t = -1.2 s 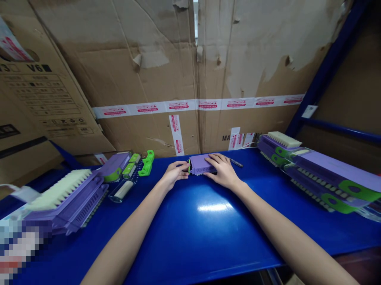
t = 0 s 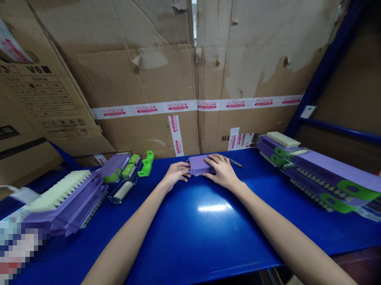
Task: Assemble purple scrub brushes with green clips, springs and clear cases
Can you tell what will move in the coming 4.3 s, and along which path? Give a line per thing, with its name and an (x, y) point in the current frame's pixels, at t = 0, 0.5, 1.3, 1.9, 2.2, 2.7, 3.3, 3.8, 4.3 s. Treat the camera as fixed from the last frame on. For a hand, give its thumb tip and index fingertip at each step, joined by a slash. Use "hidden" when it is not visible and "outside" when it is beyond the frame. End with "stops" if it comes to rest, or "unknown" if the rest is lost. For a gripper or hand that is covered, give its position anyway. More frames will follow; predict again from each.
small white brush head: (123, 190) (123, 190) (144, 178) (158, 169) (161, 165) (171, 156) (184, 168) stops
clear plastic case: (121, 192) (121, 192) (142, 192) (160, 167) (163, 176) (164, 172) (165, 167) stops
left hand: (192, 169)/(191, 166) (174, 163)/(172, 163) (141, 194)/(140, 191) (158, 163)/(163, 163) (170, 166)/(165, 165) (174, 155)/(171, 149) (187, 163)/(184, 160) (190, 167)/(186, 160) (190, 168)/(187, 160)
right hand: (203, 174)/(204, 160) (207, 171)/(209, 156) (207, 171)/(209, 156) (207, 171)/(209, 156) (207, 171)/(209, 156) stops

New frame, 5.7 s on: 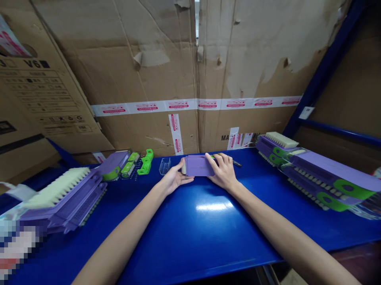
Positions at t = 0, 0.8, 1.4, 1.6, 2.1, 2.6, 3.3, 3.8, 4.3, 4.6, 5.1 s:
small white brush head: (183, 166) (190, 158) (184, 168) (185, 165) (187, 163) (186, 162) (187, 164) (185, 165) (185, 165) (181, 165) (180, 161)
clear plastic case: (165, 165) (165, 166) (174, 164) (177, 165) (179, 165) (175, 168) (184, 164) (184, 165) (184, 165) (180, 165) (179, 161)
left hand: (184, 157)/(191, 162) (161, 153)/(162, 162) (177, 170)/(174, 156) (182, 168)/(178, 157) (181, 163)/(179, 156) (179, 165)/(174, 159) (185, 164)/(181, 153) (188, 170)/(182, 154) (188, 171)/(183, 157) (185, 171)/(179, 158) (182, 168)/(176, 155)
right hand: (207, 169)/(205, 153) (211, 165)/(212, 148) (206, 172)/(205, 153) (206, 172)/(207, 151) (207, 170)/(211, 149) (206, 170)/(211, 149) (207, 170)/(209, 150) (207, 170)/(207, 153) (205, 174)/(206, 151) (206, 168)/(212, 148) (207, 168)/(212, 148)

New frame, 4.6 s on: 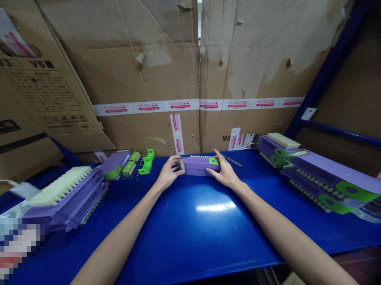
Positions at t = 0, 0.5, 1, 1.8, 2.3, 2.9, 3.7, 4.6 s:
purple scrub brush with green end clip: (201, 165) (200, 165) (197, 166) (187, 172) (186, 168) (179, 168) hidden (115, 154)
left hand: (186, 171)/(180, 158) (183, 168)/(177, 155) (184, 166)/(181, 156) (175, 158)/(178, 158) (188, 177)/(184, 159) (182, 173)/(173, 155) unknown
right hand: (207, 168)/(213, 149) (208, 168)/(214, 148) (202, 177)/(197, 161) (204, 170)/(204, 156) (208, 180)/(197, 161) (207, 175)/(200, 160) stops

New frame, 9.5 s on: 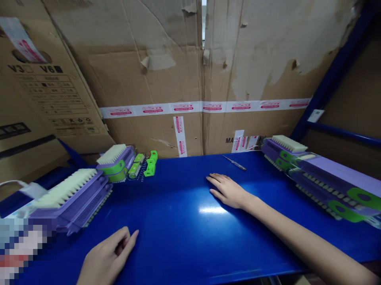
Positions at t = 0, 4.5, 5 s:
right hand: (211, 190)/(205, 179) (276, 215)/(274, 199) (276, 216)/(275, 199)

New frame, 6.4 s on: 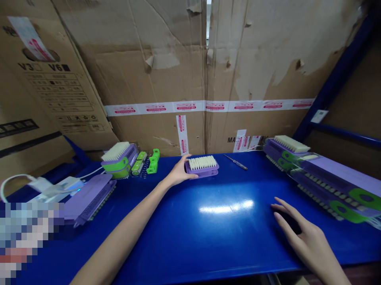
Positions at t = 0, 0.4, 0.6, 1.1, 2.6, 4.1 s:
purple scrub brush with white bristles: (202, 166) (202, 162) (203, 161) stops
green plastic clip: (152, 165) (152, 165) (152, 165) (152, 165) (152, 165) (179, 157)
left hand: (198, 177)/(191, 155) (197, 170)/(190, 154) (198, 169)/(190, 153) (197, 165)/(191, 155) (174, 162)/(169, 161) (180, 160)/(176, 152)
right hand: (276, 215)/(275, 198) (244, 198)/(238, 184) (224, 179)/(220, 165) (213, 166)/(218, 152) (214, 167)/(217, 152) (215, 162)/(218, 150)

